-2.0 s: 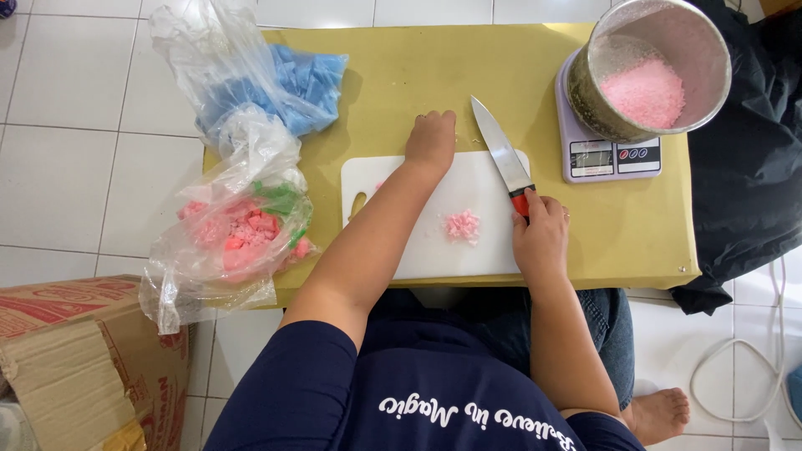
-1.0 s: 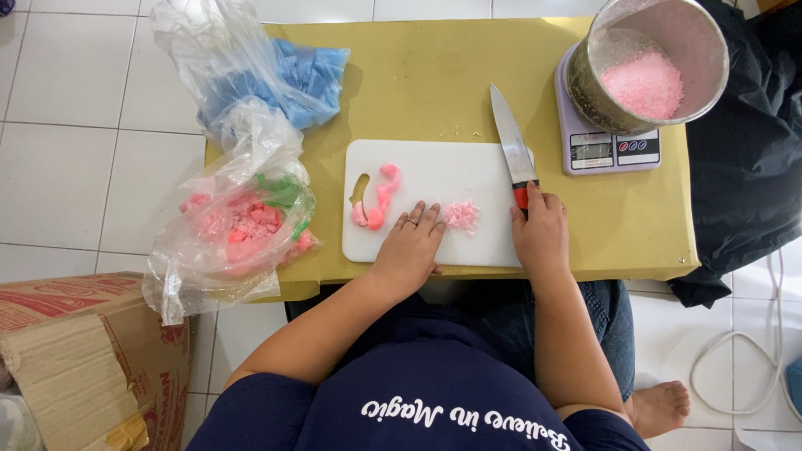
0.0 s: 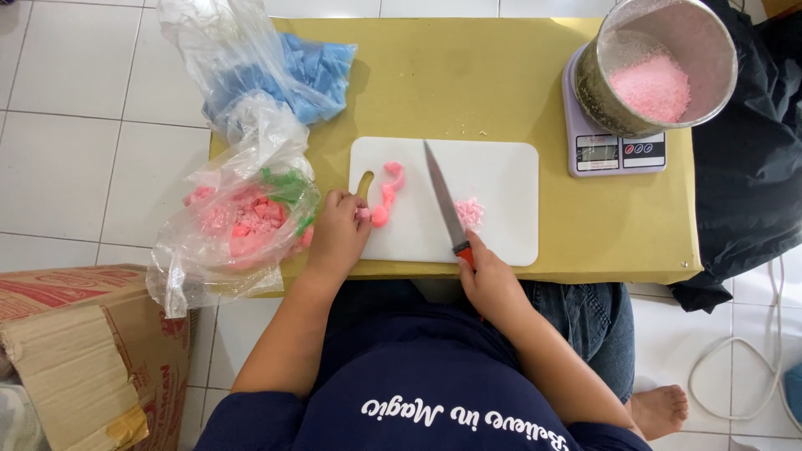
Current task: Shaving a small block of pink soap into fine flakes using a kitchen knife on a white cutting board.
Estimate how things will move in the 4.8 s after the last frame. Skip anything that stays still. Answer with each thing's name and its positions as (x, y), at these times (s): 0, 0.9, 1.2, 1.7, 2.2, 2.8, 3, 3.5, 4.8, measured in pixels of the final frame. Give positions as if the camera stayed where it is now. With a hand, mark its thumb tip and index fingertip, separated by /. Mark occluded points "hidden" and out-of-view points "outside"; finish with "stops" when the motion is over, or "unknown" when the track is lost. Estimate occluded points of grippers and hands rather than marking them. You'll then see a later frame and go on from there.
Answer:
kitchen knife with red and black handle: (451, 219) (452, 218) (456, 220) (455, 214) (446, 204) (449, 215) (447, 207) (451, 211) (444, 207)
small pink soap block: (363, 214) (445, 218) stops
left hand: (364, 216)/(361, 209) (439, 225)/(441, 221) (443, 224)/(442, 225) (443, 224)/(446, 225) (444, 224)/(445, 227) (443, 224)/(443, 228) (446, 224)/(445, 228) (445, 224)/(441, 232) (444, 225)/(439, 233)
right hand: (461, 261)/(470, 232) (478, 270)/(480, 246) (481, 272)/(484, 252) (475, 263)/(483, 246) (469, 251)/(474, 234) (474, 266)/(481, 248) (468, 252)/(473, 237) (475, 262)/(481, 249) (469, 257)/(474, 243)

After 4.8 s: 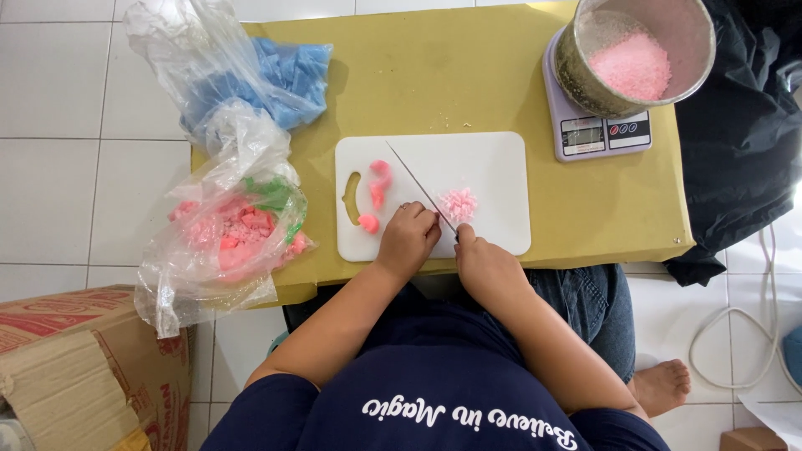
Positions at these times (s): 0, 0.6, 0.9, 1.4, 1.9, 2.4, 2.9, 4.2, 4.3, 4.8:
kitchen knife with red and black handle: (432, 202) (436, 202) (435, 194) (435, 218) (452, 204) (437, 211) (430, 195) (430, 198) (431, 199) (440, 215)
small pink soap block: (437, 215) (434, 215) (444, 222) (419, 207) (434, 216) stops
left hand: (434, 220)/(430, 228) (428, 218)/(426, 224) (439, 225)/(437, 230) (410, 213)/(412, 213) (430, 218)/(431, 218) (433, 218)/(433, 223) stops
right hand: (461, 250)/(465, 235) (465, 243)/(470, 232) (458, 240)/(466, 228) (460, 264)/(466, 246) (474, 251)/(481, 236) (466, 259)/(470, 241) (459, 239)/(463, 231) (459, 240)/(463, 231) (460, 241)/(465, 232) (467, 263)/(474, 252)

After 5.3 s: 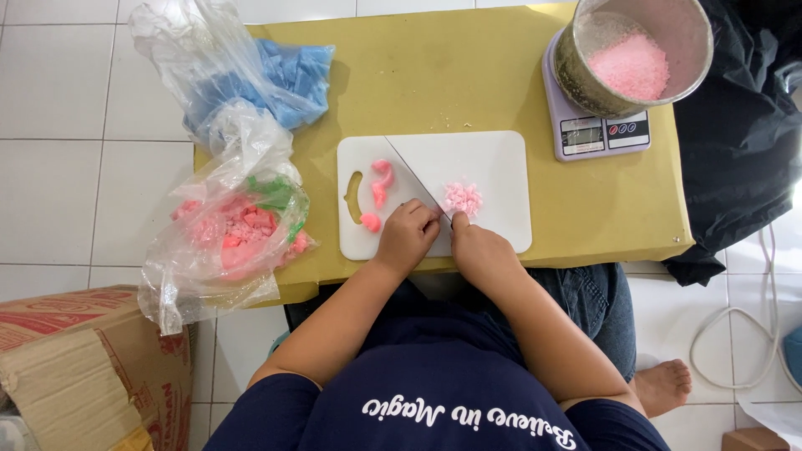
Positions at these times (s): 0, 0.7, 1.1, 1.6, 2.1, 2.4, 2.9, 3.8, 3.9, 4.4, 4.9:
kitchen knife with red and black handle: (430, 197) (439, 212) (435, 202) (442, 209) (432, 204) (428, 196) (445, 207) (446, 210) (442, 212) (437, 208) (437, 206)
right hand: (460, 237)/(464, 229) (466, 258)/(473, 247) (463, 243)/(468, 234) (467, 253)/(474, 243) (462, 246)/(467, 239) (458, 237)/(462, 232) (469, 252)/(477, 242) stops

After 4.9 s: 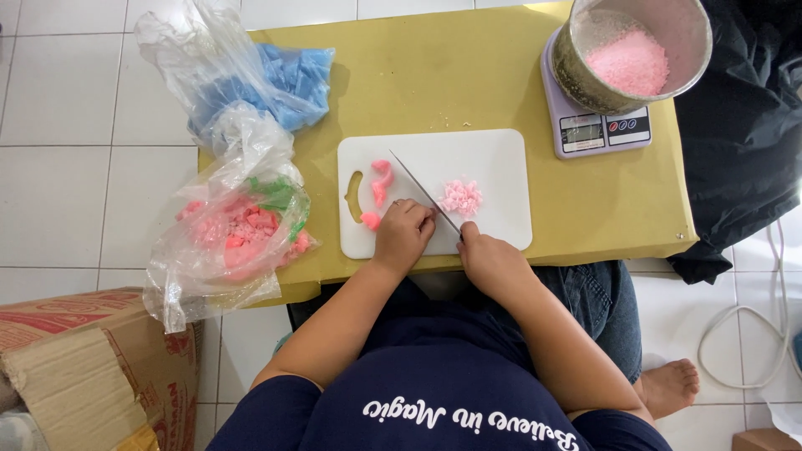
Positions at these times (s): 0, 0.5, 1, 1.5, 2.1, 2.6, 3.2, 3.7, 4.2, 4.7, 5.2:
right hand: (464, 248)/(471, 240) (462, 253)/(468, 243) (452, 232)/(456, 228) (462, 254)/(470, 246) (453, 234)/(457, 230) (461, 253)/(468, 244) (453, 238)/(457, 234) (460, 250)/(467, 247) (461, 248)/(468, 243) (455, 243)/(460, 239) (464, 252)/(471, 245)

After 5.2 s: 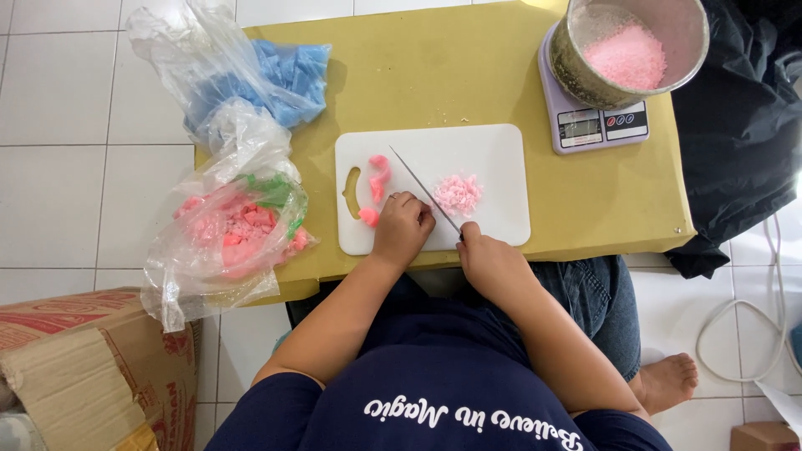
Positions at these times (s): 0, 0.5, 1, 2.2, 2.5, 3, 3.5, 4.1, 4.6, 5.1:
kitchen knife with red and black handle: (436, 204) (435, 204) (433, 204) (477, 187) (477, 186) (462, 204) (450, 208) (437, 192) (447, 209) (433, 187)
small pink soap chunk: (385, 174) (385, 174) (385, 174) (385, 174) (396, 178) (416, 187) (435, 212) (439, 210) stops
left hand: (425, 210)/(423, 215) (425, 210)/(425, 212) (425, 211)/(423, 216) (448, 195)/(452, 184) (402, 192)/(402, 185) (420, 195)/(412, 181) (437, 214)/(436, 214) stops
right hand: (463, 248)/(470, 241) (460, 249)/(467, 240) (461, 243)/(470, 237) (498, 234)/(504, 224) (497, 238)/(503, 224) (480, 250)/(488, 236) (470, 251)/(480, 239) (461, 235)/(468, 228) (471, 256)/(479, 244) (455, 228)/(462, 222)

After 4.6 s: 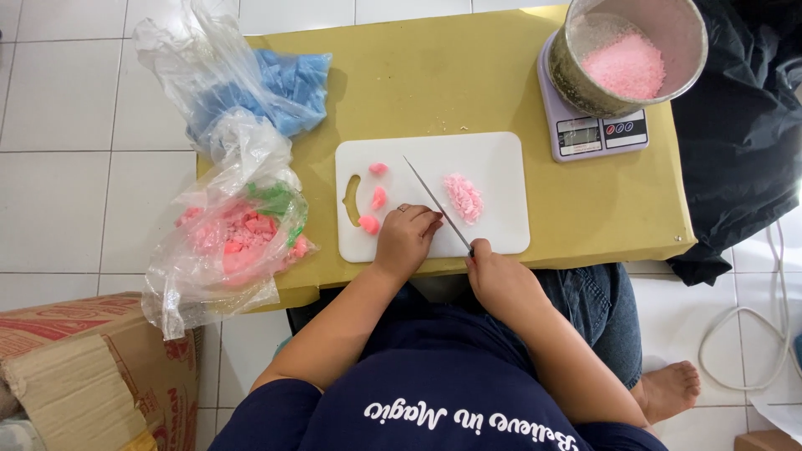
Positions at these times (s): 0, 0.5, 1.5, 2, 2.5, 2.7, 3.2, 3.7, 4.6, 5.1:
kitchen knife with red and black handle: (447, 217) (434, 194) (431, 194) (435, 202) (436, 207) (430, 196) (435, 205) (439, 212) (439, 214) (421, 194)
right hand: (471, 264)/(479, 252) (456, 235)/(462, 229) (452, 234)/(461, 230) (458, 245)/(466, 240) (459, 249)/(468, 241) (452, 237)/(460, 230) (457, 248)/(466, 242) (460, 256)/(468, 246) (463, 261)/(471, 248) (445, 232)/(451, 228)

